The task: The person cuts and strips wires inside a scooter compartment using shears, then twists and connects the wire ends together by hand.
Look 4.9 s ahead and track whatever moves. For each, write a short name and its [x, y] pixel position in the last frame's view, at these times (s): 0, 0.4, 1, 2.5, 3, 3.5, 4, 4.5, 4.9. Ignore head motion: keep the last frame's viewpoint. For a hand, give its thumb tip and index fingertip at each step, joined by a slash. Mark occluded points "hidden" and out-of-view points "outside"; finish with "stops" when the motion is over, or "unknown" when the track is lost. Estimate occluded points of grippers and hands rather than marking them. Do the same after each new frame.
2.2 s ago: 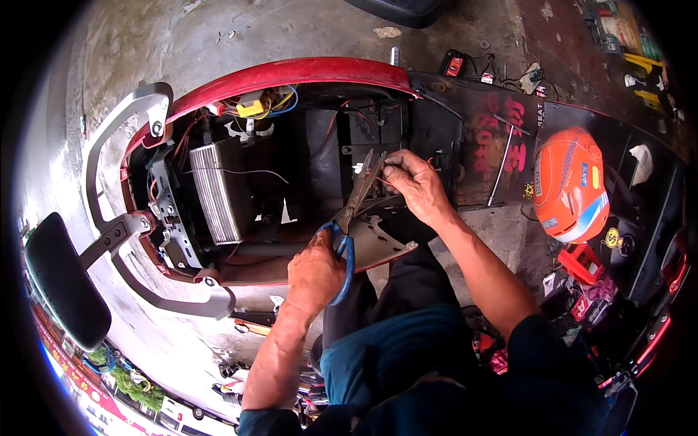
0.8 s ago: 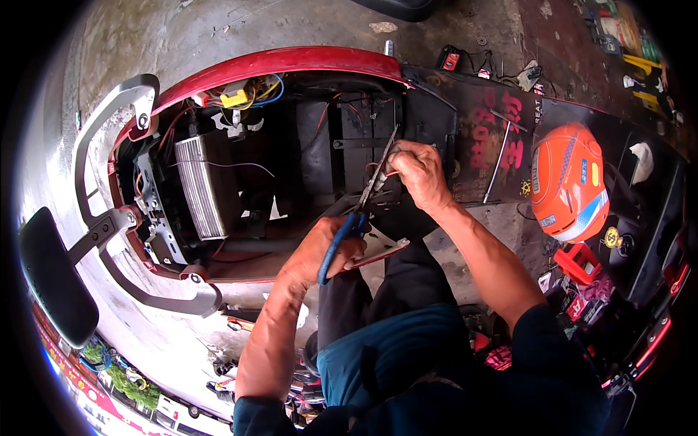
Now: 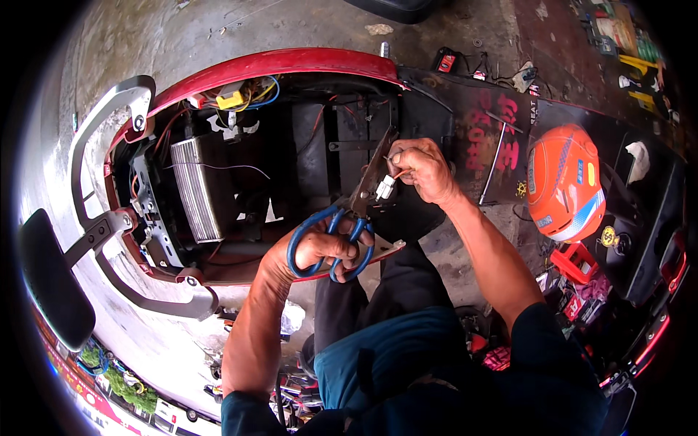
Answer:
blue-handled shears: [358, 204] [356, 203] [362, 203] [348, 176] [345, 158] [336, 179] [359, 196] [362, 207] [366, 203]
white plastic connector with short wires: [385, 187] [386, 186] [387, 184] [374, 195] [371, 196] [364, 178] [363, 164] [370, 173] [389, 176]
left hand: [355, 252]/[369, 242] [346, 235]/[341, 220] [357, 250]/[370, 239] [376, 196]/[367, 181] [367, 187]/[358, 175] [355, 210]/[342, 187] [358, 228]/[344, 205] [355, 243]/[350, 231] [375, 252]/[379, 238]
right hand: [403, 156]/[400, 173] [399, 164]/[394, 171] [405, 159]/[400, 174] [388, 193]/[387, 198] [386, 194]/[384, 187] [385, 178]/[381, 177] [391, 157]/[389, 157] [397, 158]/[391, 165] [403, 150]/[401, 158]

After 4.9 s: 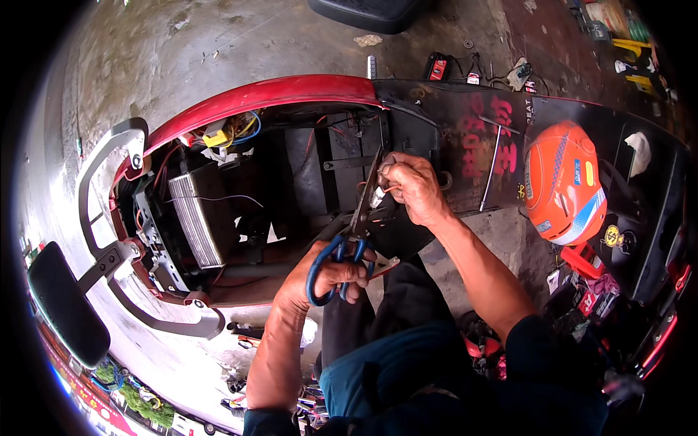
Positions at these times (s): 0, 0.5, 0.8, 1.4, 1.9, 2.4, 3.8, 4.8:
blue-handled shears: [356, 225] [358, 221] [353, 217] [364, 229] [327, 183] [348, 255] [364, 225] [327, 250]
white plastic connector with short wires: [377, 196] [363, 189] [362, 187] [390, 208] [371, 195] [364, 180] [362, 180] hidden
left hand: [366, 272]/[371, 257] [368, 264]/[373, 254] [345, 252]/[337, 235] [369, 279]/[378, 265] [365, 210]/[357, 193] [366, 304]/[368, 284] [363, 252]/[356, 244] [328, 268]/[329, 270]
right hand: [389, 169]/[387, 177] [391, 166]/[385, 176] [390, 174]/[381, 180] [404, 175]/[400, 188] [398, 195]/[395, 192] [391, 182]/[387, 177] [375, 180]/[375, 173] [453, 102]/[442, 93]

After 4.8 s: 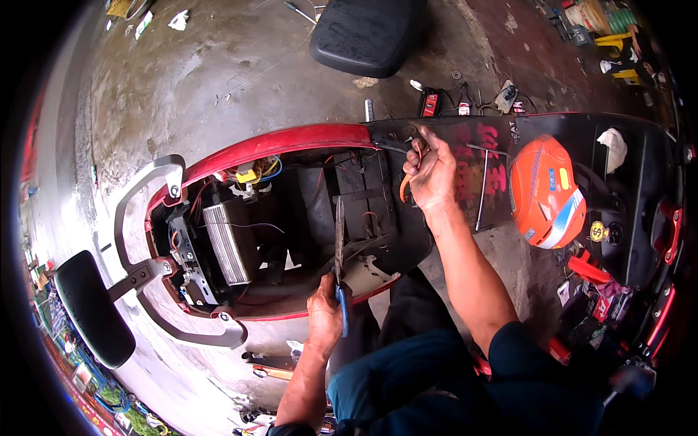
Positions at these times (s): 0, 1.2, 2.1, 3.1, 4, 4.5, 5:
blue-handled shears: [338, 269] [320, 206] [327, 240] [349, 239] [366, 236] [369, 239] [371, 243]
thick orange cable: [404, 187] [391, 215] [372, 204] [376, 211] [396, 212] stops
left hand: [339, 285]/[341, 286] [358, 215]/[347, 203] [333, 266]/[326, 239] [345, 262]/[335, 240] [354, 263]/[347, 231] [363, 267]/[350, 235] [368, 268]/[355, 247]
right hand: [435, 137]/[426, 130] [413, 202]/[416, 190] [372, 201]/[368, 202] [375, 210]/[370, 204] [391, 215]/[389, 217] [394, 212]/[392, 208] [391, 214]/[387, 212]

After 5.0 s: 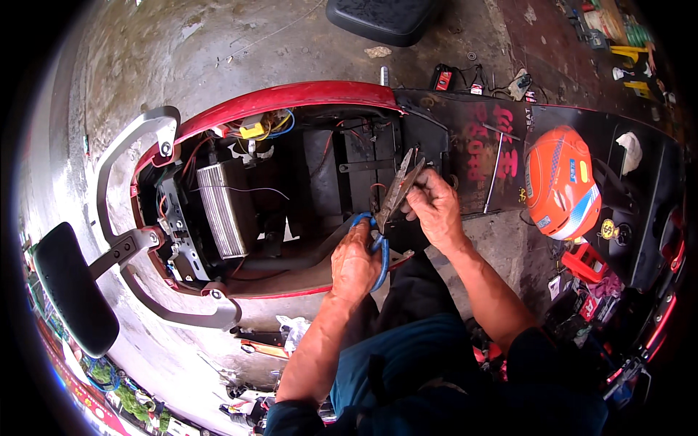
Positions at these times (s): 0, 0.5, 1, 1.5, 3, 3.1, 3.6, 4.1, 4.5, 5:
blue-handled shears: [383, 217] [395, 221] [398, 218] [394, 210] [322, 196] [321, 196] [322, 195] [328, 206] [348, 216] [375, 216]
thick orange cable: [417, 185] [422, 182] [424, 181] [422, 183] [393, 180] stops
thin red-orange wire: [339, 125] [339, 125] [339, 125] [339, 125] [339, 125] [339, 125] [339, 125] [351, 137] [369, 135] [370, 152]
left hand: [378, 244]/[365, 220] [389, 251]/[386, 236] [390, 261]/[404, 241] [390, 253]/[407, 245] [316, 219]/[310, 218] [317, 219]/[310, 218] [318, 214]/[303, 204] [322, 228]/[312, 220] [332, 248]/[329, 232] [355, 249]/[355, 232]
right hand: [410, 186]/[406, 184] [426, 184]/[420, 185] [435, 178]/[427, 186] [434, 184]/[428, 190] [386, 159]/[387, 156] [386, 161]/[388, 156] [378, 147]/[378, 138] [383, 152]/[374, 136] [394, 170]/[393, 163] [409, 188]/[412, 166]

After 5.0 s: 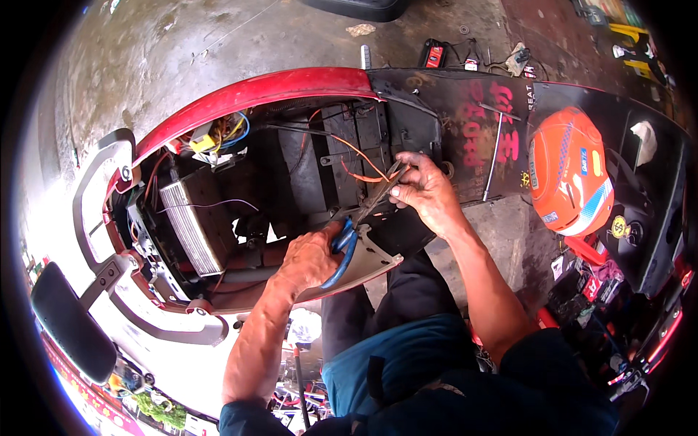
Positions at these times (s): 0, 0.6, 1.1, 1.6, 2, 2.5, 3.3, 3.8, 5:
blue-handled shears: [359, 217] [349, 215] [294, 214] [287, 188] [294, 181] stops
thick orange cable: [373, 179] [373, 179] [373, 179] [373, 179] [400, 175] [399, 171] [407, 167] [403, 157] [402, 156]
thin red-orange wire: [349, 145] [340, 132] [340, 132] [340, 132] [340, 132] [342, 134] [341, 127] [335, 119] [299, 139]
left hand: [340, 254]/[340, 233] [335, 240]/[337, 223] [297, 238]/[280, 235] [289, 217]/[277, 209] [326, 194]/[320, 198] [393, 155]/[394, 157] [390, 144]/[376, 135] [375, 138]/[375, 126] [365, 126]/[363, 124]
right hand: [395, 185]/[398, 158] [391, 193]/[398, 157] [380, 234]/[375, 219] [384, 216]/[384, 209] [392, 166]/[389, 167] [406, 171]/[395, 165] [400, 156]/[390, 159] [395, 143]/[389, 146] [391, 137]/[388, 139]

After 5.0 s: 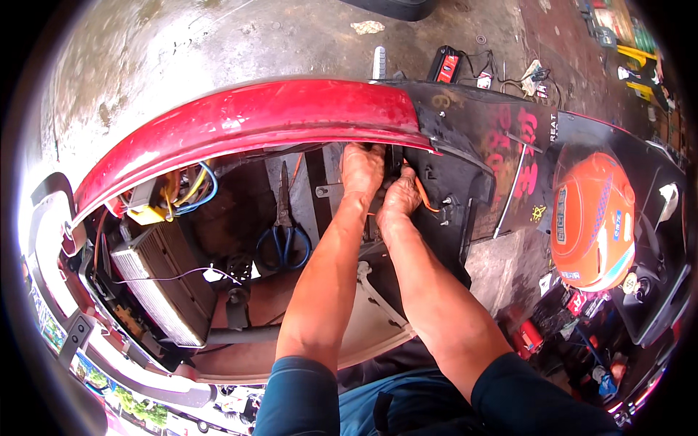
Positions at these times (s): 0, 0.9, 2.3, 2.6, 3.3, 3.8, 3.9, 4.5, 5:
thin red-orange wire: [299, 163] [344, 149] [356, 153] [361, 145] [361, 159] [362, 151] [330, 136] [363, 149] [376, 146]
left hand: [377, 146]/[373, 142] [378, 164]/[372, 167] [370, 165]/[363, 154] [382, 142]/[384, 145] [366, 155]/[368, 158] [381, 152]/[374, 157] [385, 139]/[377, 142] [342, 146]/[341, 135] [348, 130]/[352, 131]
right hand: [407, 163]/[401, 163] [394, 170]/[391, 171] [390, 172]/[382, 173] [392, 170]/[385, 171] [391, 168]/[383, 169] [392, 169]/[387, 167] [392, 176]/[384, 167] [388, 166]/[386, 167] [391, 158]/[388, 156]

